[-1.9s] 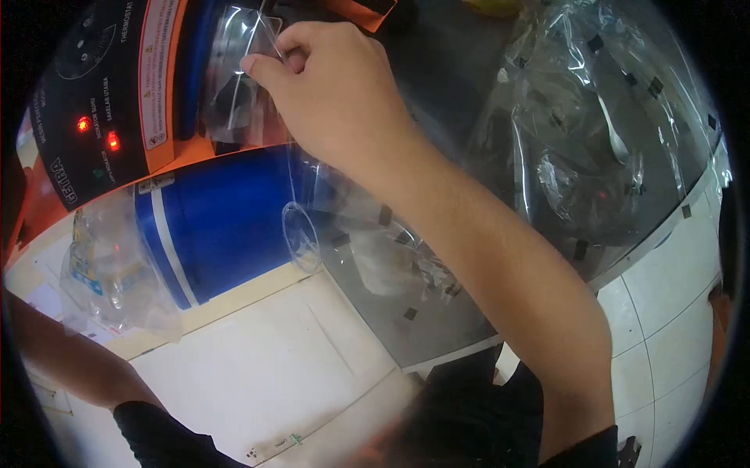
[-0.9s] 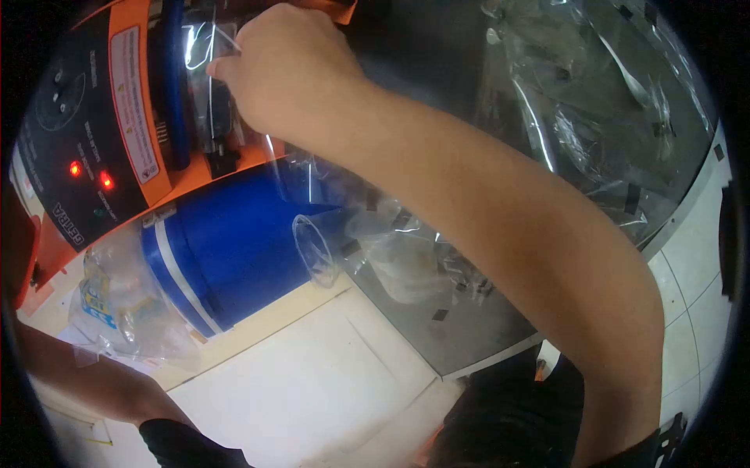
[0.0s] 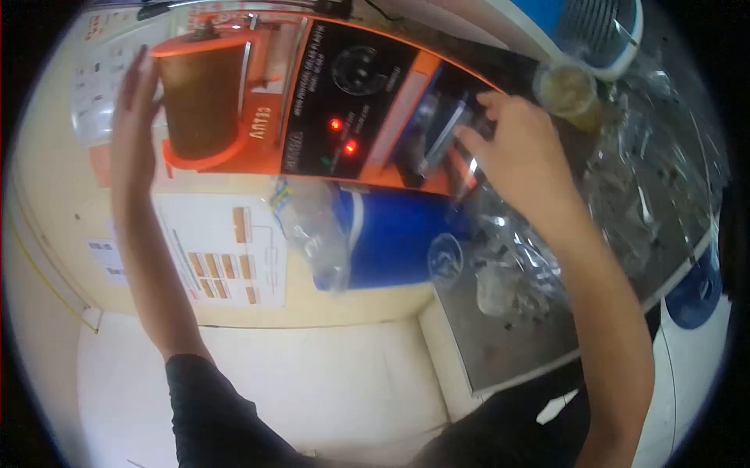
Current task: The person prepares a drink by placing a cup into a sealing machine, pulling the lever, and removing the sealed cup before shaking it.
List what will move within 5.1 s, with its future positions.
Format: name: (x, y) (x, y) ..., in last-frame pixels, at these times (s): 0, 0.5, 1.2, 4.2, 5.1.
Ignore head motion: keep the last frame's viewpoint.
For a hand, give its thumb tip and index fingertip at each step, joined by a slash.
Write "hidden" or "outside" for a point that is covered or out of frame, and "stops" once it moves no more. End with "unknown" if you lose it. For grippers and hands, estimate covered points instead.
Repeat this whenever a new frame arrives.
clear plastic sealing film: (455, 138) (482, 137) (485, 139) (501, 180) (476, 150)
metal sealer lever with black grip: hidden hidden (234, 2) hidden outside
left hand: (145, 60)/(144, 52) (140, 63)/(138, 37) (99, 42)/(95, 42) unknown
right hand: (463, 124)/(485, 104) (503, 160)/(518, 153) (525, 161)/(536, 163) (524, 163)/(539, 162) (522, 136)/(529, 121)

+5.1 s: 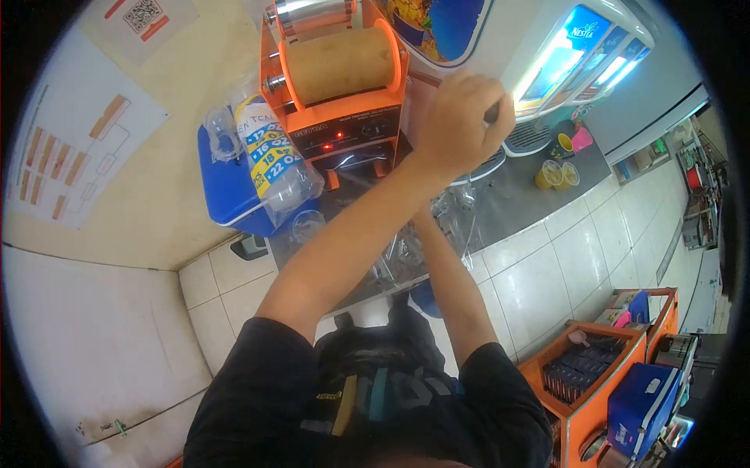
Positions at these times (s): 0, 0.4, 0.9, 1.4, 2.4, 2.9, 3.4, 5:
clear plastic sealing film: (361, 178) (366, 181) (364, 189) (363, 185) (370, 200) (373, 203) (374, 203) (376, 212)
metal sealer lever with black grip: (424, 80) (429, 109) (432, 113) (431, 110) (439, 110) (438, 110) (441, 110) hidden
left hand: (509, 101)/(498, 105) (493, 163)/(485, 165) (491, 172)/(481, 174) (491, 168)/(479, 169) (356, 181)/(325, 180) (353, 182)/(350, 188) stops
right hand: (391, 187)/(397, 182) (392, 198)/(399, 189) (388, 206)/(394, 190) (390, 204)/(397, 182) (475, 157)/(463, 145) (478, 143)/(463, 158) (482, 144)/(462, 158) outside

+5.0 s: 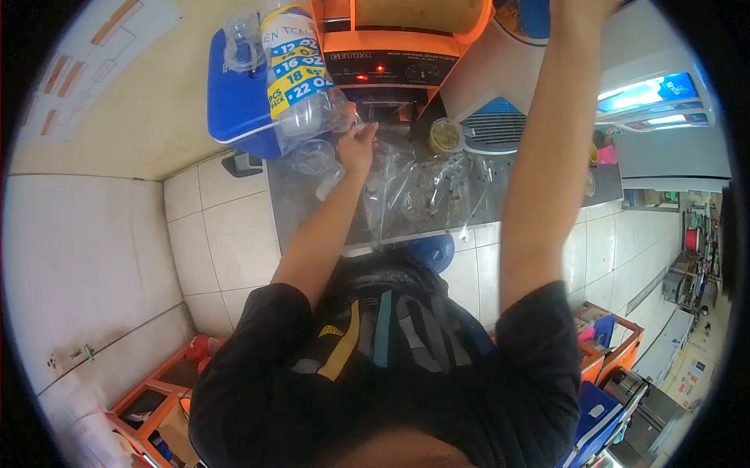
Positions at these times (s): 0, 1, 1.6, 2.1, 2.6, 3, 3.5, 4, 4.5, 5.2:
clear plastic sealing film: (391, 158) (388, 155) (390, 154) (386, 155) (382, 156) (379, 157) (378, 158) (377, 155) (377, 163) (379, 179)
sliding metal cup tray: hidden hidden hidden hidden hidden (381, 101) (389, 103) (389, 104) (385, 113) (385, 139)

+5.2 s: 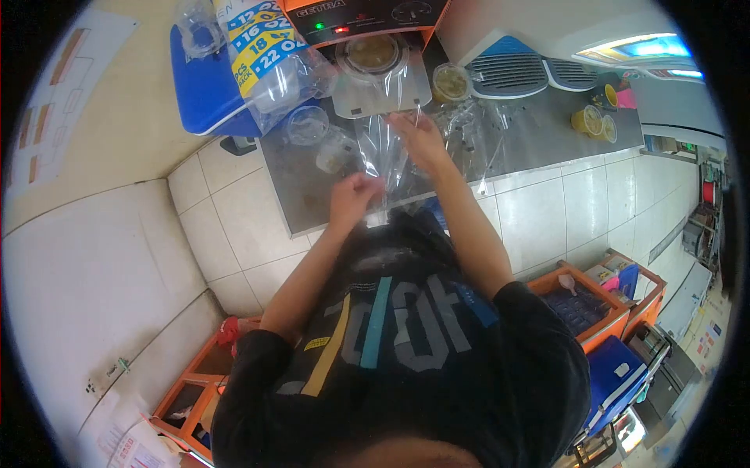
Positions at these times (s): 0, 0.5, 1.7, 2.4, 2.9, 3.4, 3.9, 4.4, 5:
clear plastic sealing film: (382, 138) (385, 142) (393, 145) (388, 124) (384, 104) (383, 101) (390, 105) (403, 104) (408, 103)
clear plastic cup of yellowish drink: (373, 53) (376, 66) stops
left hand: (378, 181)/(377, 182) (380, 197)/(380, 197) (349, 105)/(372, 118) (362, 95)/(359, 105) (356, 77)/(346, 82) (357, 78)/(350, 80) (364, 93)/(351, 86) (393, 100)/(395, 88) (390, 87)/(394, 72)
right hand: (393, 117)/(392, 112) (396, 132)/(396, 127) (424, 117)/(419, 122) (404, 90)/(408, 96) (408, 68)/(413, 66) (403, 56)/(407, 53) (410, 68)/(411, 69) stops

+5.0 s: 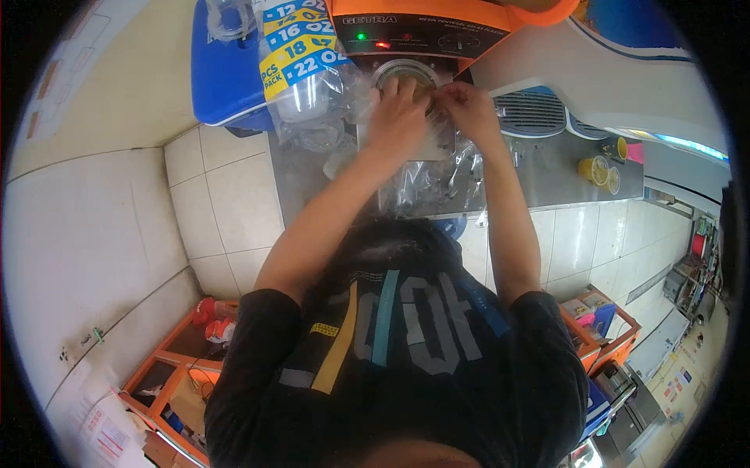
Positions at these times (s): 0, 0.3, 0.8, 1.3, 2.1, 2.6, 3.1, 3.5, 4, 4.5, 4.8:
clear plastic sealing film: (431, 131) (431, 136) (430, 136) (425, 139) (419, 141) (411, 143) (411, 148) (406, 145) (400, 141) (407, 133) (411, 128)
left hand: (417, 112)/(424, 97) (410, 119)/(421, 104) (409, 118)/(425, 99) (404, 121)/(421, 102) (401, 126)/(412, 97) (398, 131)/(372, 106) (386, 112)/(390, 116) (374, 134)/(380, 123) (384, 131)/(375, 110) (389, 96)/(376, 90) (388, 85)/(371, 81)
right hand: (439, 97)/(440, 94) (437, 104)/(439, 102) (438, 100)/(442, 98) (432, 109)/(438, 105) (430, 111)/(436, 110) (424, 121)/(443, 107) (443, 134)/(435, 110) (411, 111)/(414, 104) (425, 129)/(416, 117) (442, 133)/(425, 116) (446, 100)/(448, 97)

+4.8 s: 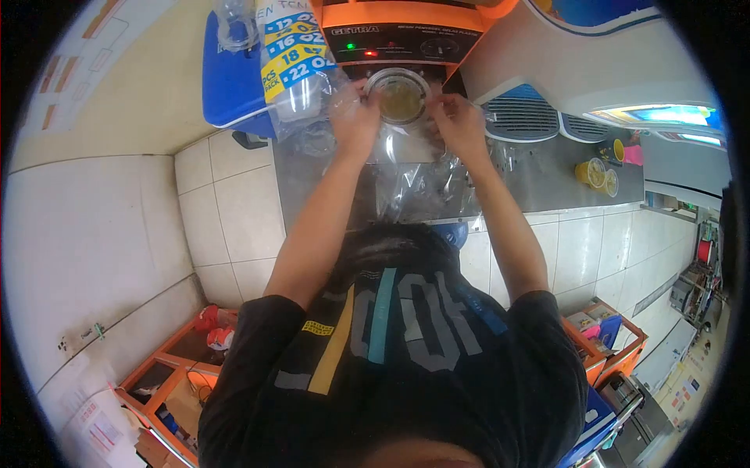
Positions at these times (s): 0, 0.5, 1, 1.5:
right hand: (433, 103)/(436, 101) (414, 113)/(418, 113) (407, 116)/(410, 115) (406, 117)/(409, 115)

